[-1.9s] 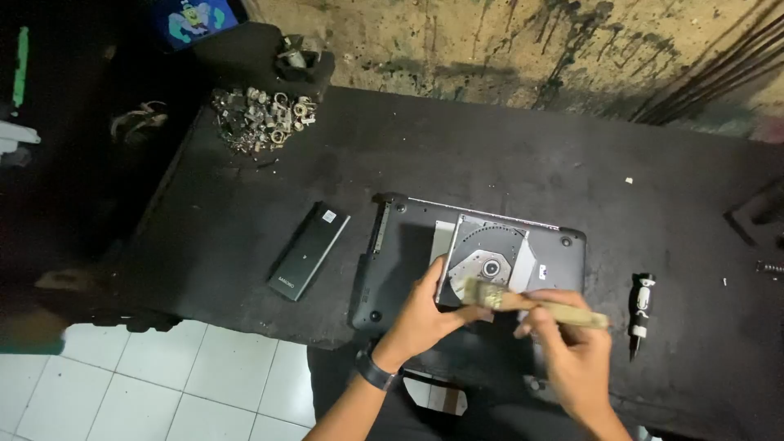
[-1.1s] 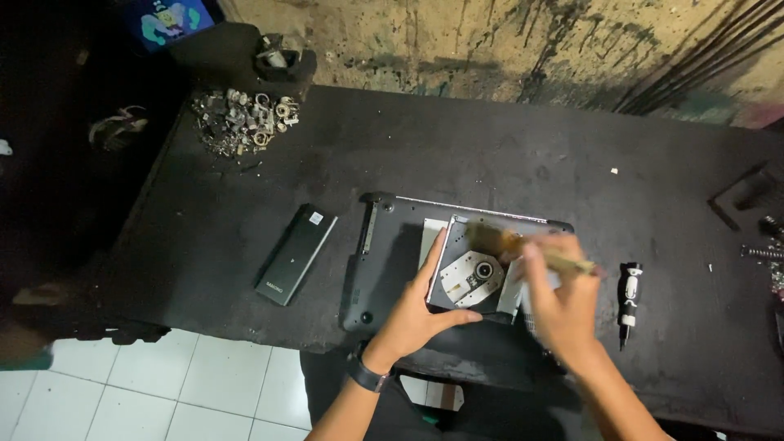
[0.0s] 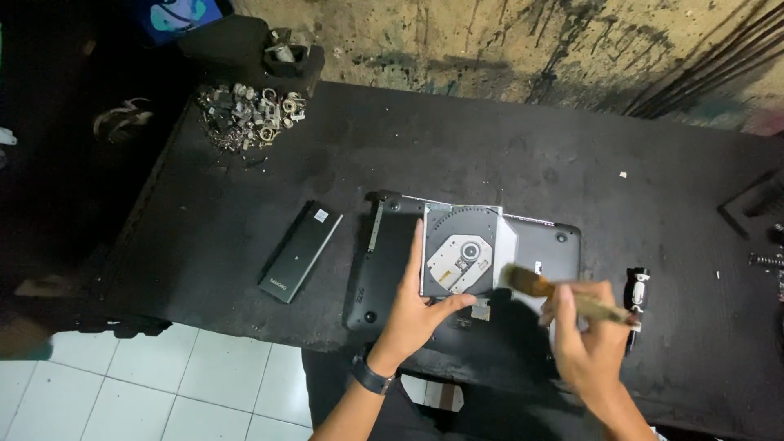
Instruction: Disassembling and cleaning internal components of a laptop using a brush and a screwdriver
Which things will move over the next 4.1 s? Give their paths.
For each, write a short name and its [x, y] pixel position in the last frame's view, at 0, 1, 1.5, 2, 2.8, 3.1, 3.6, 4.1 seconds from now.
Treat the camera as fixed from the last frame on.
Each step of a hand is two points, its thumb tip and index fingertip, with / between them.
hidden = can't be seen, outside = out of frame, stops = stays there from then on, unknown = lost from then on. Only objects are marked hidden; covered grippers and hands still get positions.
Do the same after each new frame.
laptop optical disc drive: [466, 252] [448, 251] [437, 244] [462, 261] [475, 256] [469, 263] [454, 258] [455, 254]
wooden-handled paintbrush: [570, 299] [577, 311] [492, 332] [579, 286] [474, 270] [571, 262] [561, 315] [471, 333]
left hand: [470, 297]/[419, 223] [434, 271]/[417, 228] [424, 262]/[400, 222] [456, 279]/[444, 242] [459, 284]/[462, 250] [457, 281]/[458, 264] [449, 281]/[431, 237] [380, 278]/[421, 233]
right hand: [562, 291]/[554, 297] [586, 307]/[584, 309] [498, 328]/[493, 332] [593, 277]/[573, 282] [464, 271]/[469, 265] [564, 248]/[562, 255] [564, 308]/[562, 314] [468, 328]/[469, 328]

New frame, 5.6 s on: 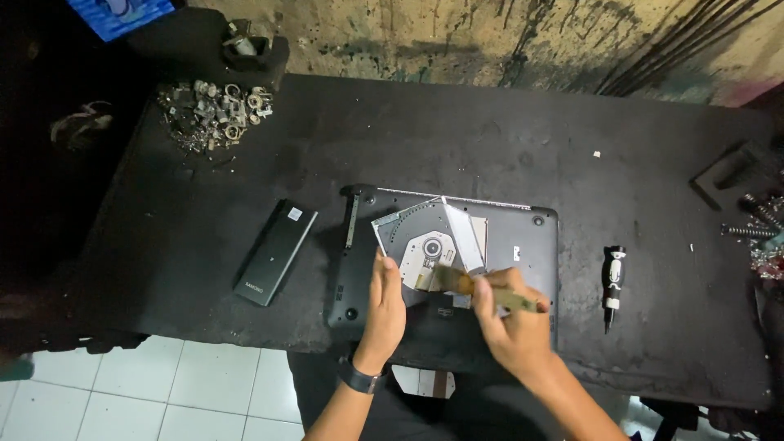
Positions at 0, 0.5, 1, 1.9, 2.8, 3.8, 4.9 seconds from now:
laptop optical disc drive: [429, 247] [434, 255] [434, 255] [437, 256] [447, 268] stops
wooden-handled paintbrush: [488, 290] [487, 284] [478, 276] [476, 277] [512, 269] [509, 271] [490, 280]
left hand: [394, 276]/[381, 252] [395, 272]/[388, 249] [394, 269]/[387, 250] [397, 264]/[400, 242] [404, 259]/[403, 244] [410, 258]/[400, 249] [405, 261]/[400, 250]
right hand: [479, 283]/[479, 298] [479, 273]/[477, 285] [467, 267]/[470, 280] [465, 264]/[465, 284] [506, 260]/[504, 264] [500, 274]/[499, 264] [476, 274]/[474, 276]

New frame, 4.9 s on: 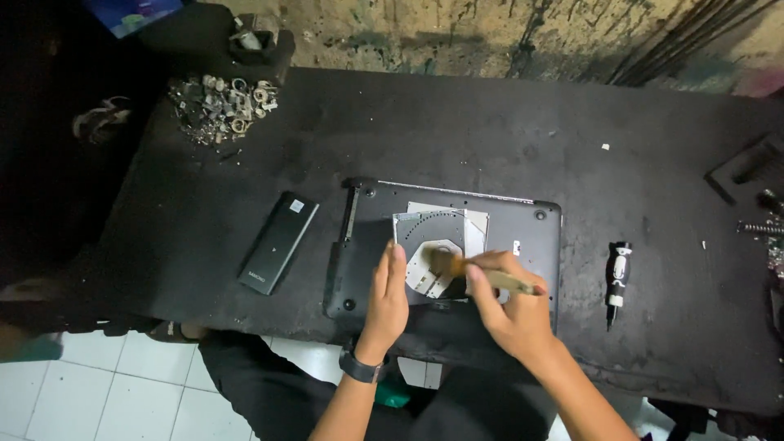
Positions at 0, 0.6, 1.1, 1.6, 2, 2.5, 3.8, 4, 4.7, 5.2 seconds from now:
wooden-handled paintbrush: [481, 272] [484, 278] [490, 271] [483, 274] [488, 263] [496, 263] [495, 263] [482, 272] [464, 278] [467, 281]
right hand: [468, 266]/[466, 268] [476, 268]/[475, 279] [483, 262]/[480, 271] [475, 265]/[476, 269] [481, 258]/[481, 262] [487, 253]/[486, 255] [483, 253]/[479, 257] [470, 263]/[468, 271] [452, 275]/[454, 280] [457, 277]/[464, 286]

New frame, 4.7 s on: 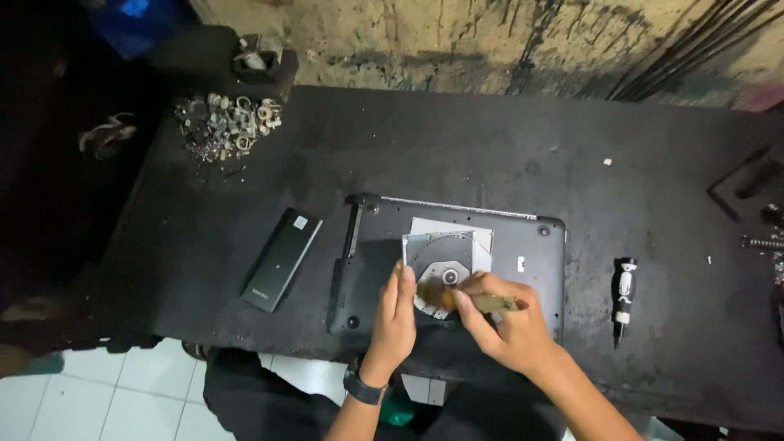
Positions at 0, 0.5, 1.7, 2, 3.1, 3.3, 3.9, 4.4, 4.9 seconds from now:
laptop optical disc drive: [446, 274] [444, 274] [443, 273] [444, 276] [441, 274] [442, 274] [441, 275] [416, 264] [342, 284]
wooden-handled paintbrush: [470, 299] [474, 302] [486, 282] [480, 281] [499, 278] [492, 280] [500, 287] [617, 298] [572, 295]
left hand: [408, 277]/[412, 258] [406, 275]/[407, 253] [404, 277]/[404, 256] [404, 274]/[409, 254] [388, 276]/[399, 259] [388, 278]/[399, 261] [388, 278]/[400, 260] [367, 277]/[380, 250] [309, 297]/[309, 264]
right hand: [458, 296]/[460, 301] [463, 298]/[471, 306] [474, 282]/[479, 285] [473, 280]/[475, 282] [485, 270]/[482, 281] [474, 271]/[469, 286] [490, 278]/[491, 291] [603, 267]/[619, 314] [570, 269]/[598, 250]

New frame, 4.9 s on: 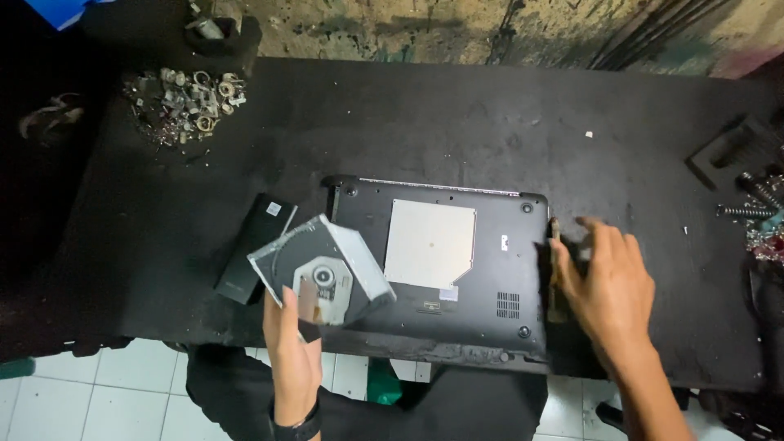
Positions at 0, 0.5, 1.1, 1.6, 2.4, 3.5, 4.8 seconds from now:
laptop optical disc drive: [322, 274] [350, 318] [374, 269] [412, 267] [417, 263] [422, 264] [419, 257]
silver metal drive cover plate: [430, 244] [439, 262] [477, 309] [533, 171] [550, 152] stops
black and white screwdriver: [602, 273] [602, 273] [602, 273] [602, 273] [602, 273] [630, 277] [465, 232]
left hand: [286, 291]/[285, 254] [315, 324]/[306, 293] [351, 275]/[347, 247] [389, 273]/[376, 241] [410, 284]/[372, 230] [408, 293]/[404, 256] [428, 298]/[411, 242]
right hand: [554, 246]/[581, 225] [439, 323]/[447, 271] [508, 347]/[498, 319] [568, 186]/[555, 176] [563, 188]/[553, 171] [647, 233]/[647, 220] [445, 250]/[488, 214]

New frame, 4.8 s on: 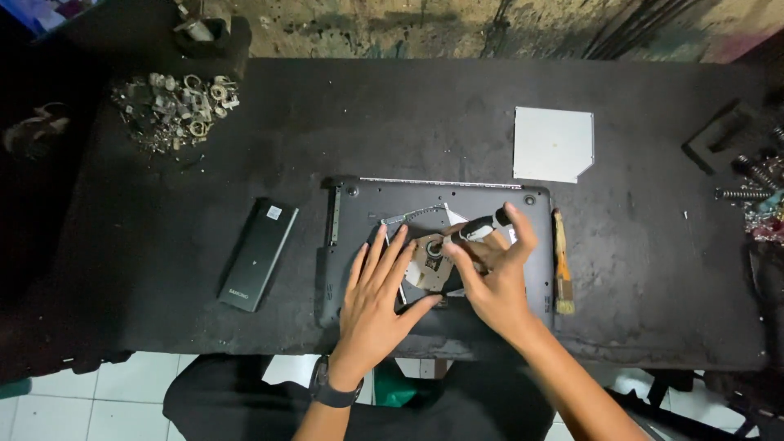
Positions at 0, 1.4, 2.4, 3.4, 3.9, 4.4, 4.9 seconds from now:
laptop optical disc drive: [429, 255] [430, 248] [448, 233] stops
black and white screwdriver: [478, 228] [466, 225] [492, 226] [493, 221] [475, 215] [474, 214] [511, 182]
dark gray screwdriver bit case: [258, 255] [258, 255] [260, 246] [414, 285] [412, 299] [412, 302] [419, 326]
left hand: [437, 295]/[417, 240] [437, 293]/[421, 242] [286, 256]/[251, 223] [440, 241]/[415, 211] [451, 282]/[428, 203] [448, 288]/[440, 227] [444, 306]/[431, 261]
right hand: [453, 247]/[498, 209] [443, 250]/[484, 204] [473, 234]/[520, 194] [476, 231]/[523, 187] [451, 248]/[439, 237] [449, 243]/[442, 247] [477, 201]/[475, 215]

